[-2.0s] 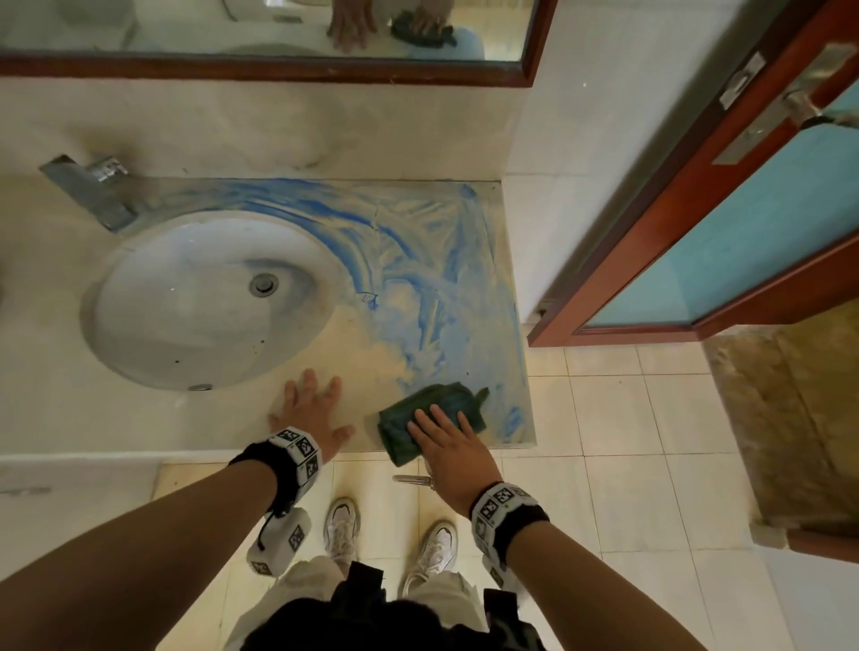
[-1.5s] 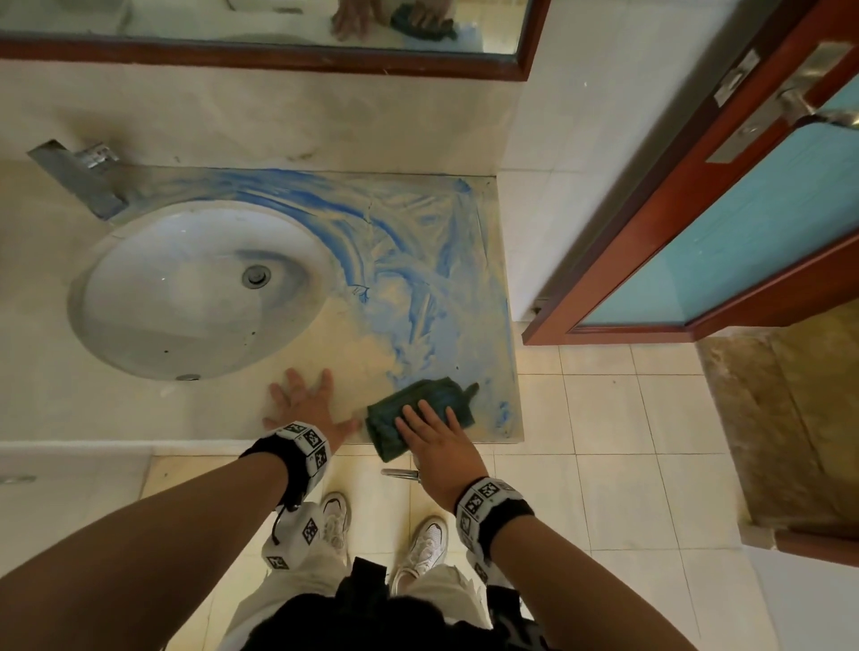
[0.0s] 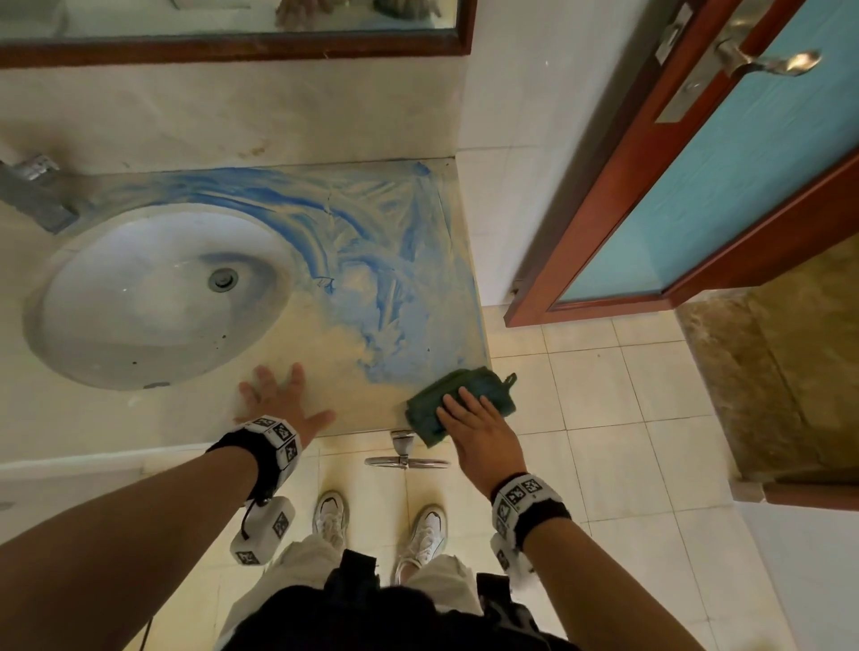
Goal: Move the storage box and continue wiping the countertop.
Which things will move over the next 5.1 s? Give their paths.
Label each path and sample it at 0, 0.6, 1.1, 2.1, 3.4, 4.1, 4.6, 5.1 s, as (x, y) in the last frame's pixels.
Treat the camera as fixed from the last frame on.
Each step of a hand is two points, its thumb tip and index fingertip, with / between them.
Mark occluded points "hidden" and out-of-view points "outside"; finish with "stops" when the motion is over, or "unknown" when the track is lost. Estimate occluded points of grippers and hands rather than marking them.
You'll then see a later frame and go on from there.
dark green cleaning cloth: (458, 401) (392, 400) (469, 400) (463, 342) (464, 334) (466, 350) (459, 308) (455, 285)
left hand: (333, 414)/(294, 364) (332, 414)/(294, 364) (336, 413)/(307, 361) (336, 412)/(298, 341) stops
right hand: (455, 443)/(440, 417) (400, 464)/(379, 435) (456, 434)/(453, 405) (460, 361)/(463, 339) (463, 357)/(453, 333) (473, 372)/(459, 344) (464, 326)/(454, 306) (459, 301)/(449, 282)

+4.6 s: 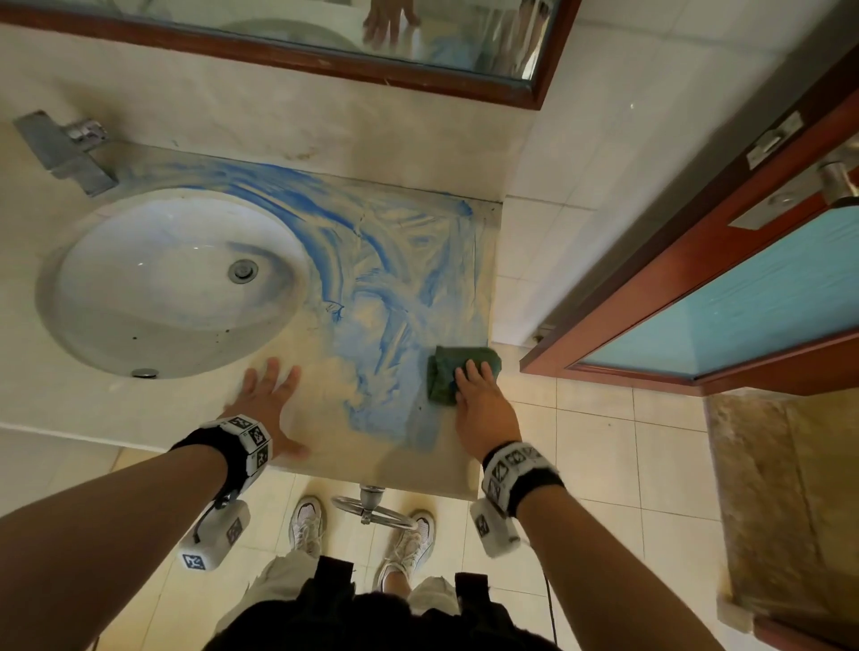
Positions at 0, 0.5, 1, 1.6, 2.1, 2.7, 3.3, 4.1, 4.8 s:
dark green cleaning cloth: (463, 370) (466, 344) (465, 357) (451, 469) (431, 445) (421, 417) (392, 427) (378, 456) (367, 419)
left hand: (306, 456)/(292, 367) (306, 455)/(293, 367) (306, 456)/(293, 366) (308, 456)/(294, 366) (309, 458)/(297, 366) (306, 459)/(296, 368) (305, 458)/(296, 367) (284, 455)/(296, 370) (282, 454)/(296, 370)
right hand: (463, 392)/(460, 366) (466, 362)/(461, 338) (471, 378)/(461, 349) (457, 513)/(448, 472) (418, 475)/(414, 432) (402, 443)/(405, 403) (375, 457)/(377, 413) (359, 490)/(359, 442) (354, 449)/(347, 406)

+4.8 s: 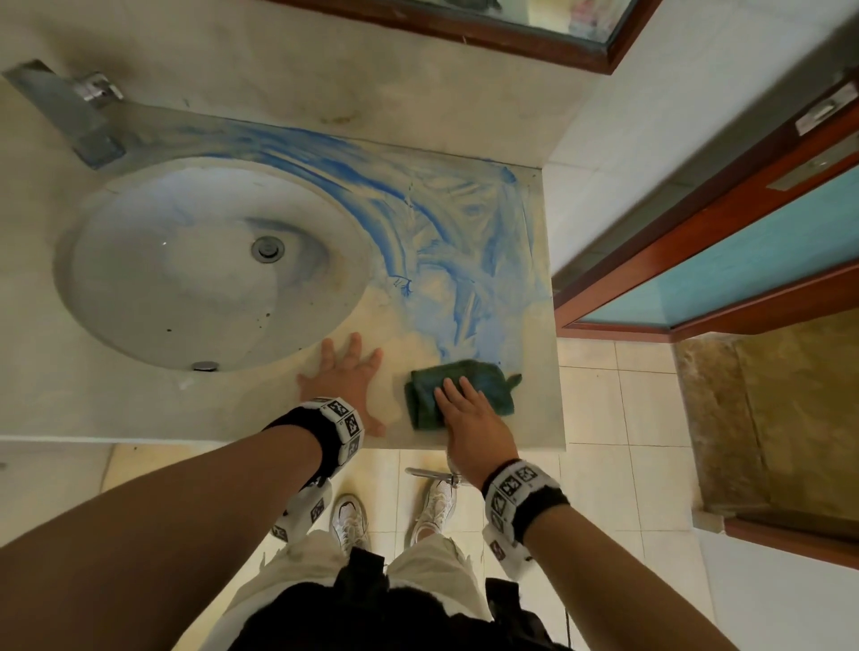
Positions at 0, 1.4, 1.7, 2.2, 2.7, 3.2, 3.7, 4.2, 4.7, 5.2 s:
dark green cleaning cloth: (460, 391) (452, 360) (486, 407) (502, 383) (475, 357) (472, 347) (499, 349) (524, 358) (496, 353) (450, 332)
left hand: (384, 433)/(377, 350) (383, 432)/(377, 350) (381, 434)/(378, 349) (385, 434)/(377, 348) (431, 419)/(378, 351) stops
right hand: (452, 420)/(437, 380) (440, 386)/(432, 355) (477, 439)/(464, 403) (503, 412)/(483, 382) (484, 383)/(454, 359) (480, 375)/(450, 347) (506, 375)/(475, 348) (537, 389)/(506, 363) (508, 380)/(476, 353) (462, 360)/(431, 332)

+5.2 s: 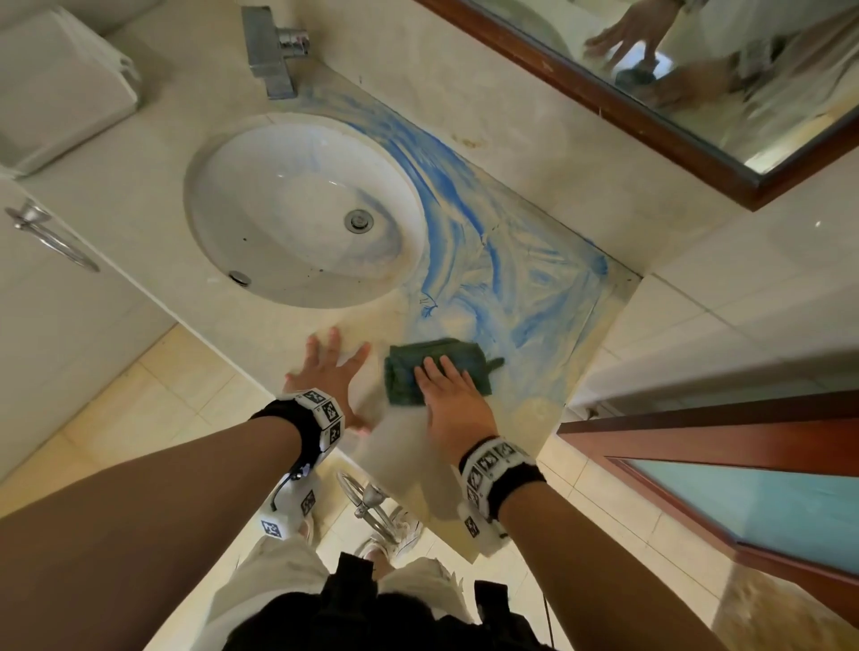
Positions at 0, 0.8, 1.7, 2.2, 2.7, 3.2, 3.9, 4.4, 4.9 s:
dark green cleaning cloth: (438, 370) (436, 415) (423, 368) (423, 388) (432, 334) (422, 300) (415, 290) (425, 276) (427, 308)
left hand: (369, 436)/(365, 343) (350, 401)/(346, 318) (350, 405)/(348, 320) (350, 405)/(348, 319) (350, 405)/(349, 320) (369, 403)/(351, 315) stops
right hand: (430, 402)/(421, 360) (419, 452)/(421, 401) (413, 396)/(410, 352) (410, 417)/(411, 373) (425, 363)/(419, 322) (414, 334)/(405, 291) (411, 321)/(397, 281) (423, 304)/(407, 266) (422, 338)/(410, 297)

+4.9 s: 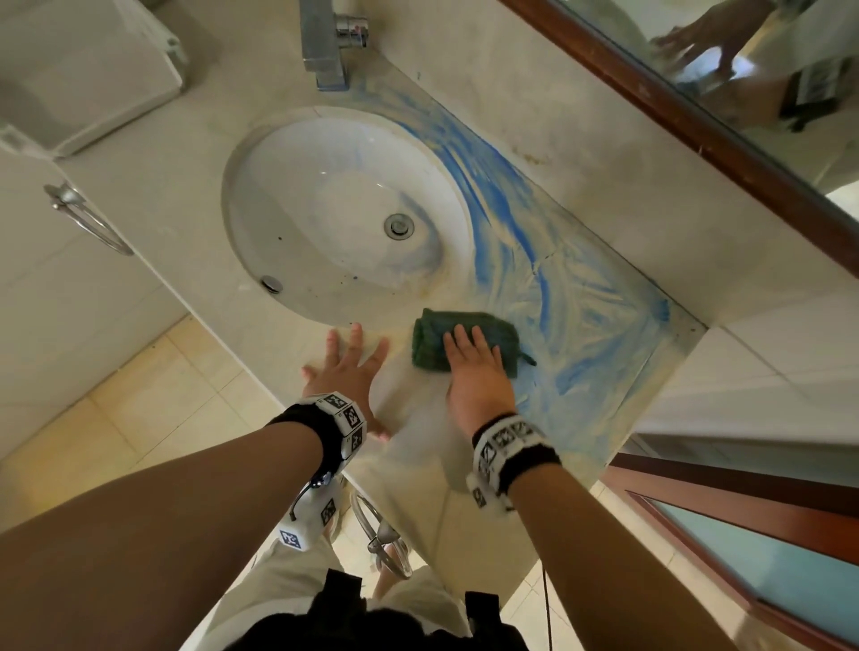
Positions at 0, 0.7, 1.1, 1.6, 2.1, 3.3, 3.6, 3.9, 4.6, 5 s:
dark green cleaning cloth: (466, 341) (466, 332) (464, 383) (473, 370) (502, 404) (541, 426) (512, 480) (557, 435) (565, 422) (524, 499)
right hand: (457, 374)/(449, 327) (459, 364)/(449, 317) (454, 414)/(451, 366) (459, 404)/(460, 354) (489, 435)/(495, 383) (517, 444)/(533, 408) (486, 493)/(507, 459) (531, 444)/(547, 418) (532, 426)/(555, 406) (470, 534)/(498, 487)

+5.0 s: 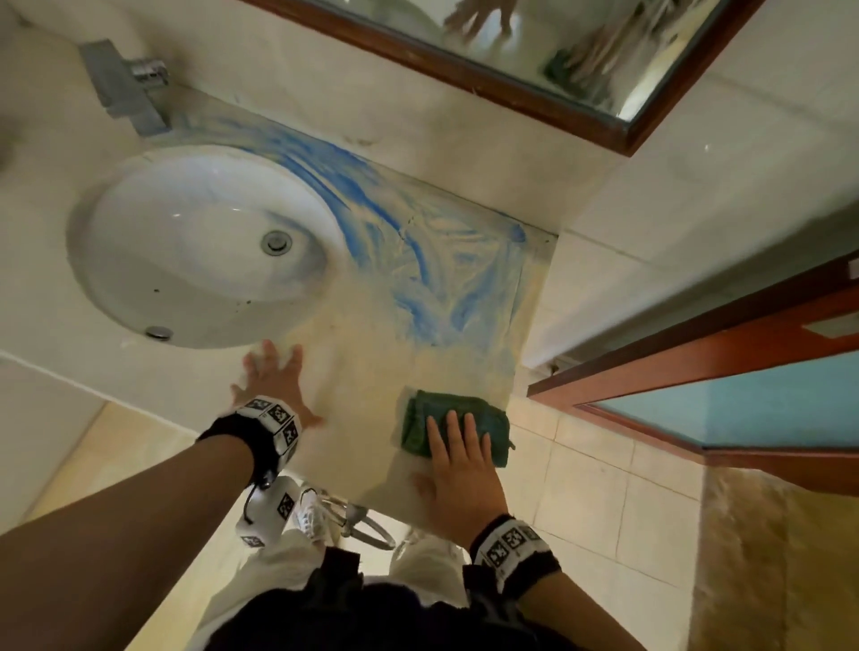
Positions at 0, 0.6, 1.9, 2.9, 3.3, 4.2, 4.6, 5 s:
dark green cleaning cloth: (456, 427) (480, 411) (484, 397) (483, 330) (467, 376) (424, 307) (442, 351) (433, 347)
left hand: (326, 424)/(297, 345) (397, 418)/(349, 346) (397, 419)/(348, 343) (402, 415)/(346, 339) (402, 418)/(348, 341) (374, 399)/(322, 336) (364, 399)/(308, 335) (364, 400)/(307, 336)
right hand: (419, 475)/(434, 428) (448, 459)/(458, 426) (450, 439)/(464, 401) (443, 351)/(460, 323) (433, 411)/(442, 370) (398, 344)/(398, 308) (418, 388)/(416, 351) (411, 382)/(409, 344)

